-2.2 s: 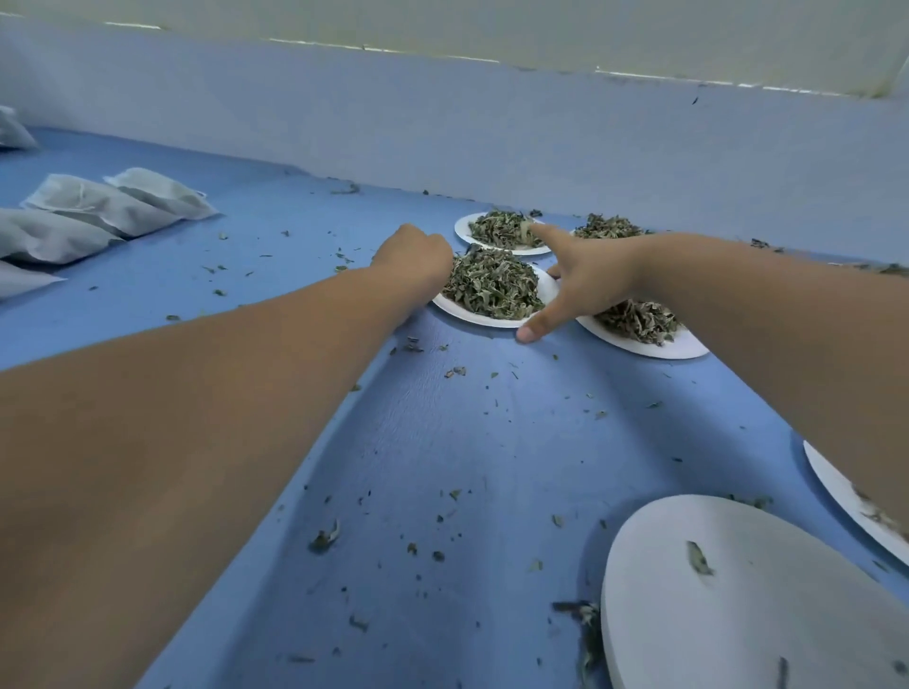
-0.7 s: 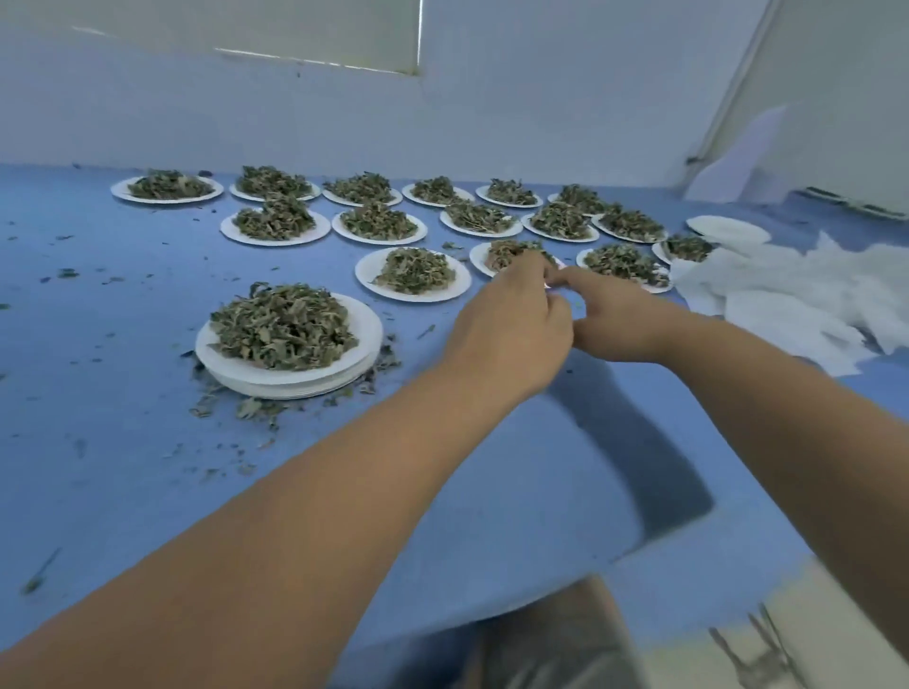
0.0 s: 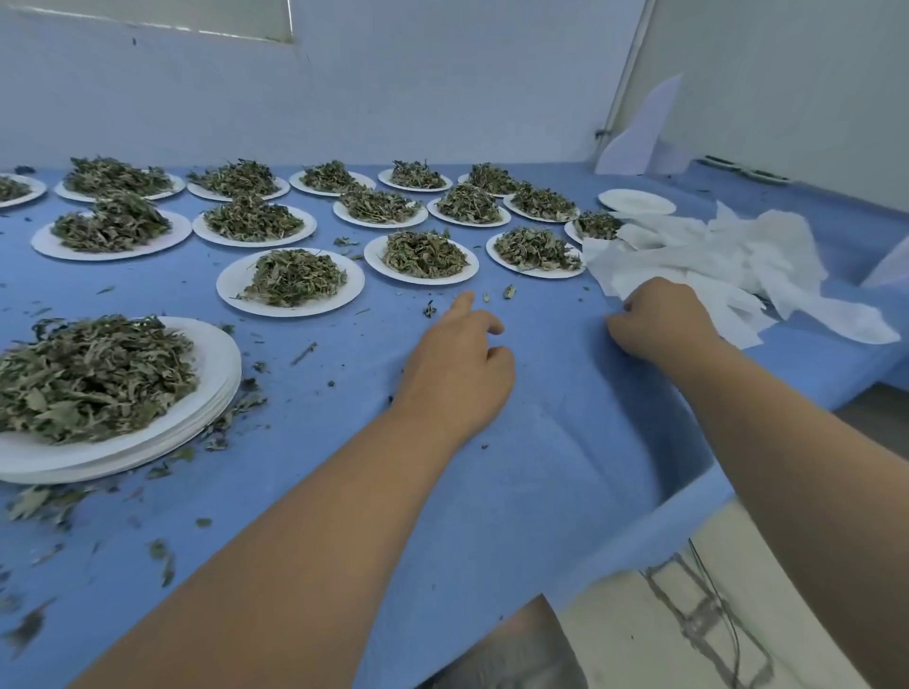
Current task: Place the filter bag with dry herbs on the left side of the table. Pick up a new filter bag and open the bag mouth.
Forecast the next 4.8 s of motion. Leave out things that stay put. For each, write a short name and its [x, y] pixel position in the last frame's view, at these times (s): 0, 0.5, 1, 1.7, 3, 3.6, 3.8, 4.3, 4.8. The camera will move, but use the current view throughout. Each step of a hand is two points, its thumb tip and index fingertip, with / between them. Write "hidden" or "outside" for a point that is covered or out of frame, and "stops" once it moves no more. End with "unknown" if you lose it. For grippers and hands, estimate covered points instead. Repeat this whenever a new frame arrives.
white filter bag: hidden [309, 230] outside outside outside outside outside outside outside
left hand: [493, 343]/[503, 323] [277, 195]/[298, 193] outside outside outside outside outside outside outside
right hand: [627, 323]/[639, 331] [369, 313]/[342, 308] outside outside outside outside outside outside outside

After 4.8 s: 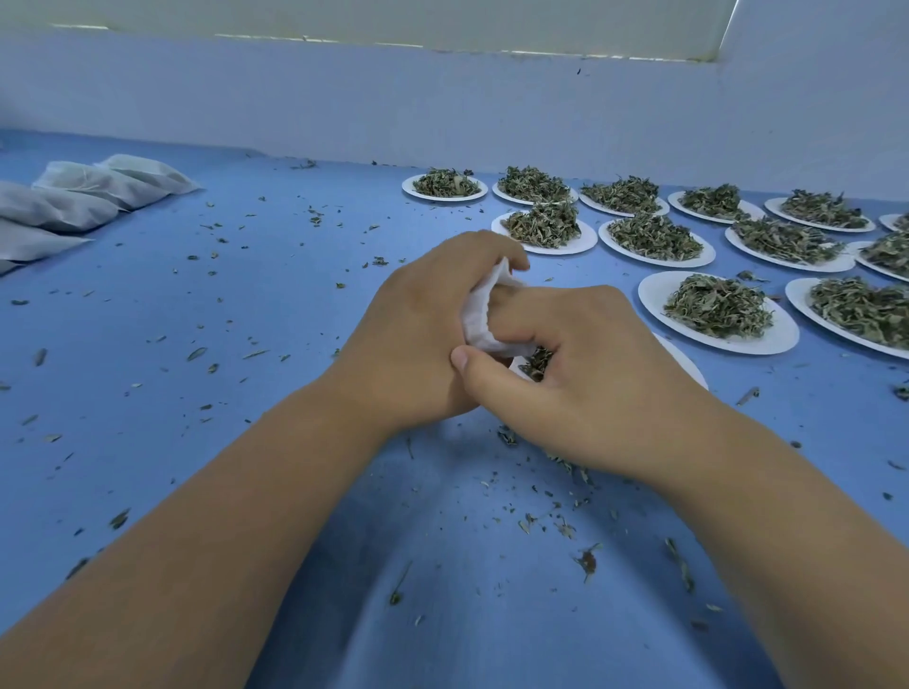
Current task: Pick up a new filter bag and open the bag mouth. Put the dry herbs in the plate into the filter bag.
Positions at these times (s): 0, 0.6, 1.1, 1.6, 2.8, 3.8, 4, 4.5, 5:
white filter bag: [486, 313] [489, 305] [491, 303] [498, 308] [514, 325] [552, 304] [554, 321] [568, 330] [566, 328]
pile of dry herbs: [538, 361] [538, 361] [538, 361] [538, 361] [611, 357] [627, 345] [628, 353] [623, 365] [624, 369]
left hand: [534, 340]/[523, 277] [520, 297]/[518, 283] [513, 326]/[477, 301] [483, 333]/[492, 273] [500, 351]/[502, 308] [554, 323]/[549, 308] [557, 332]/[554, 310] [544, 344]/[574, 302] [546, 347]/[568, 305]
right hand: [467, 353]/[510, 379] [469, 355]/[512, 391] [466, 347]/[545, 382] [562, 279]/[549, 267] [587, 340]/[576, 306] [604, 309]/[623, 279] [593, 306]/[592, 287] [591, 319]/[608, 299] [593, 327]/[606, 290]

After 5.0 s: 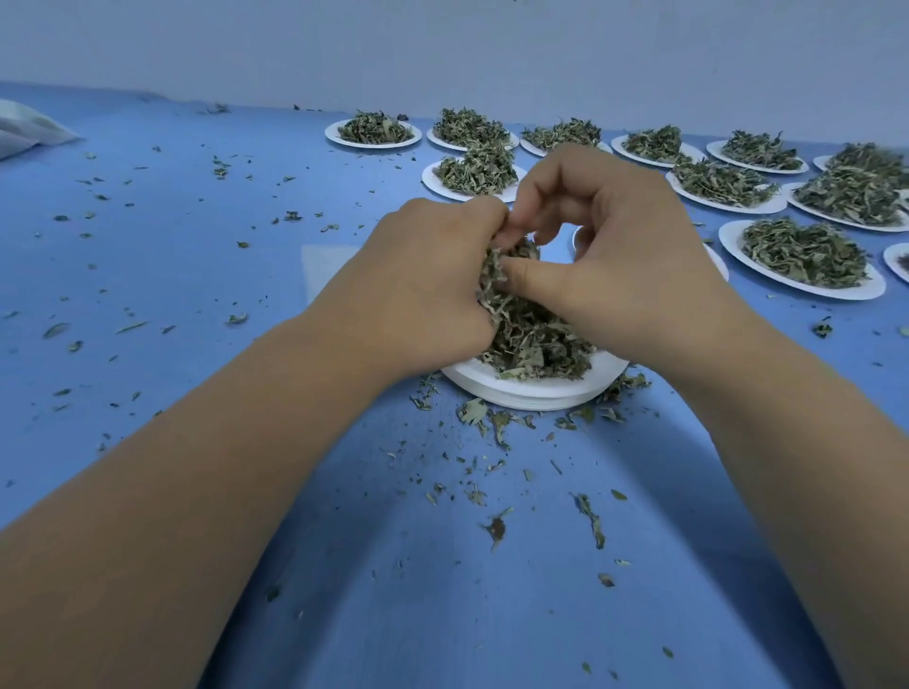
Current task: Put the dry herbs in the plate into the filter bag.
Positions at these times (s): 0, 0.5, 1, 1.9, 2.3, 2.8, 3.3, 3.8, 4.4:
white filter bag: [483, 278] [494, 243] [493, 221] [494, 233] [479, 248] [488, 241] [465, 269] [453, 265] [444, 260]
pile of dry herbs: [528, 318] [532, 310] [526, 305] [524, 312] [512, 318] [514, 328] [505, 316] [509, 307] [518, 296]
left hand: [463, 301]/[484, 253] [478, 294]/[533, 214] [478, 232]/[486, 217] [475, 226]/[479, 227] [471, 233]/[480, 236] [467, 237]/[479, 242] [464, 233]/[472, 240] [417, 304]/[491, 189] [399, 283]/[426, 251]
right hand: [505, 275]/[515, 232] [495, 268]/[501, 191] [503, 254]/[515, 207] [509, 227]/[548, 194] [505, 274]/[507, 254] [489, 247]/[486, 253] [494, 352]/[495, 272] [522, 343]/[505, 275] [541, 294]/[532, 261]

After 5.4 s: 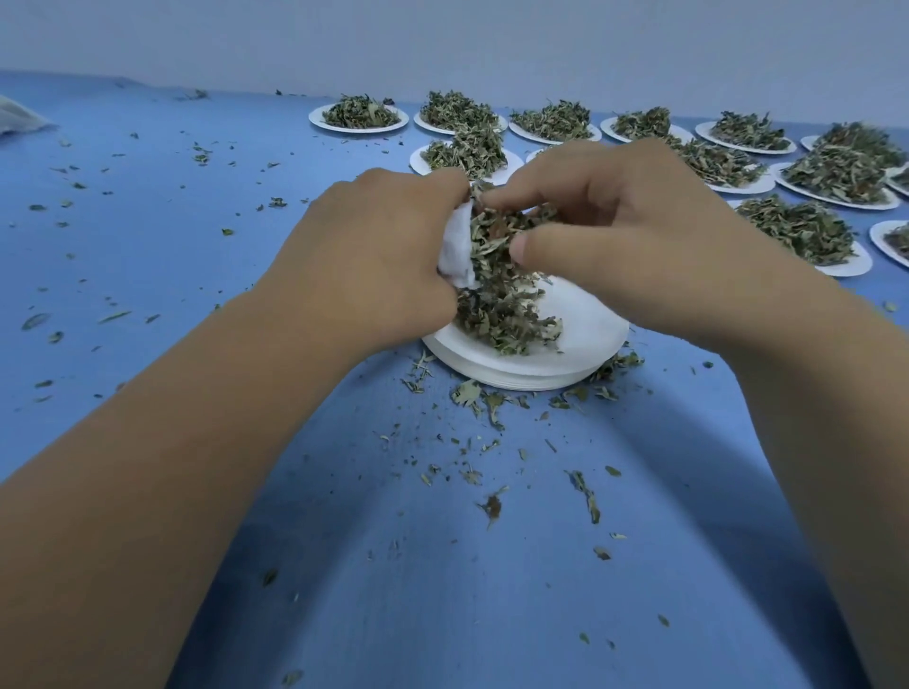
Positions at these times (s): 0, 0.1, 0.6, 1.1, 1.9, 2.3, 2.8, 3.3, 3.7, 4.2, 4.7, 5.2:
white filter bag: [456, 247] [457, 248] [465, 254] [477, 267] [491, 234] [506, 204] [534, 207] [501, 212] [476, 216] [450, 214] [286, 166] [406, 187]
pile of dry herbs: [503, 281] [504, 285] [508, 304] [516, 311] [523, 303] [515, 297] [514, 312] [514, 312] [514, 312] [514, 312] [486, 290] [488, 291]
left hand: [435, 273]/[437, 236] [432, 274]/[433, 241] [446, 281]/[444, 248] [458, 293]/[456, 265] [480, 266]/[532, 183] [488, 210]/[480, 208] [534, 243]/[522, 223] [471, 213]/[475, 199] [470, 233]/[477, 183] [442, 251]/[467, 183] [350, 129]/[292, 134] [413, 232]/[393, 215]
right hand: [505, 242]/[478, 207] [489, 229]/[469, 200] [484, 241]/[470, 233] [478, 274]/[528, 214] [497, 249]/[499, 164] [499, 230]/[515, 187] [530, 233]/[536, 209] [495, 237]/[508, 195] [498, 231]/[503, 214] [483, 192]/[485, 178] [442, 318]/[441, 244] [446, 309]/[449, 289]

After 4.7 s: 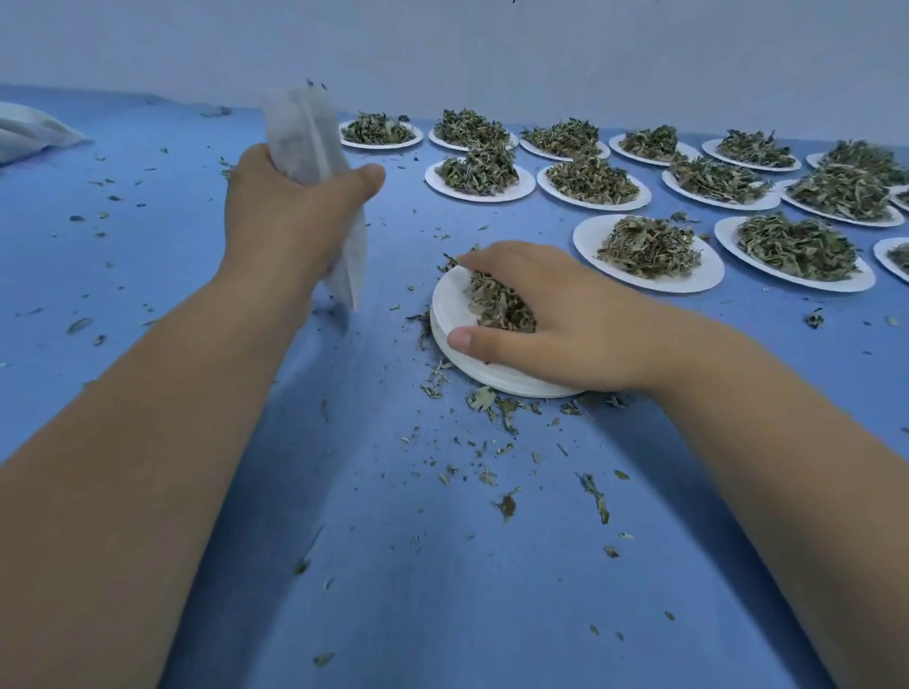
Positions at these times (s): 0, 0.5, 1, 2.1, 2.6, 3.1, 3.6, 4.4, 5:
white filter bag: [315, 185] [426, 204] [366, 191] [475, 226] [469, 231] [472, 252] [478, 258] [435, 228] [450, 241]
pile of dry herbs: [501, 301] [502, 302] [505, 318] [522, 180] [515, 246] [513, 308] [522, 324] [494, 317] [533, 353]
left hand: [376, 151]/[322, 155] [431, 246]/[413, 230] [419, 196]/[400, 178] [487, 261]/[455, 231] [475, 272]/[442, 247] [488, 291]/[452, 254] [477, 291]/[456, 264] [449, 246]/[433, 214] [449, 266]/[425, 251]
right hand: [460, 328]/[458, 257] [463, 318]/[465, 300] [469, 325]/[473, 325] [557, 121]/[509, 140] [505, 226]/[481, 195] [508, 259]/[470, 236] [499, 259]/[501, 242] [447, 321]/[456, 297] [481, 345]/[513, 356]

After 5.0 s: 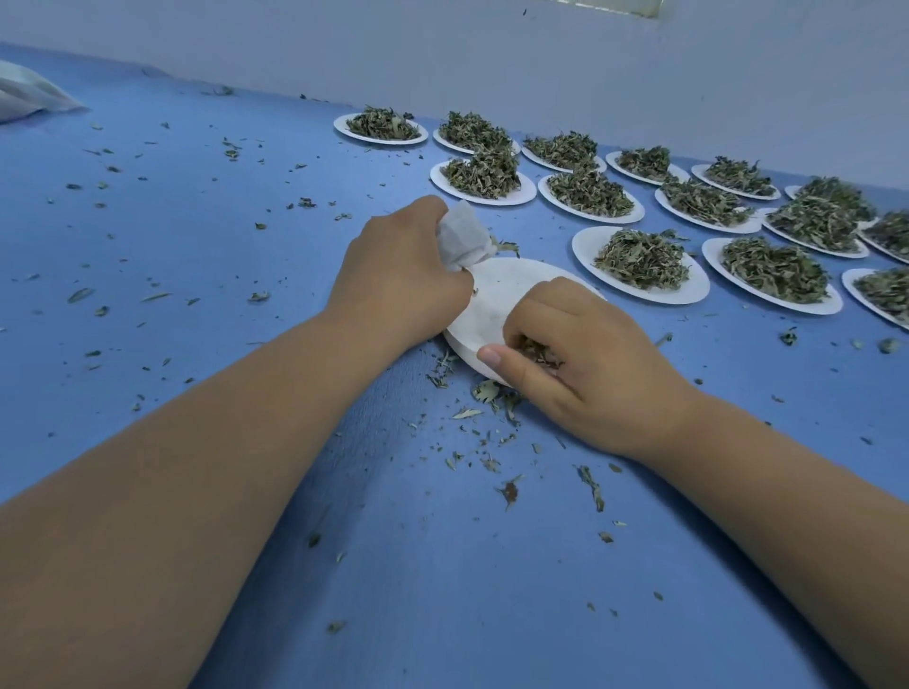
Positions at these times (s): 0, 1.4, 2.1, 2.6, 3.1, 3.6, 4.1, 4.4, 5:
white filter bag: [462, 239] [480, 224] [471, 214] [455, 207] [446, 203] [451, 207] [446, 219] [450, 210] [422, 244]
pile of dry herbs: [537, 351] [500, 191] [481, 185] [467, 186] [456, 196] [458, 193] [460, 200] [461, 204] hidden
left hand: [458, 263]/[437, 246] [495, 250]/[473, 232] [478, 238]/[462, 215] [479, 219]/[447, 213] [466, 207]/[441, 204] [472, 216]/[448, 204] [464, 213]/[451, 205] [478, 219]/[457, 161] [469, 285]/[452, 211]
right hand: [491, 339]/[518, 352] [472, 153]/[460, 135] unknown

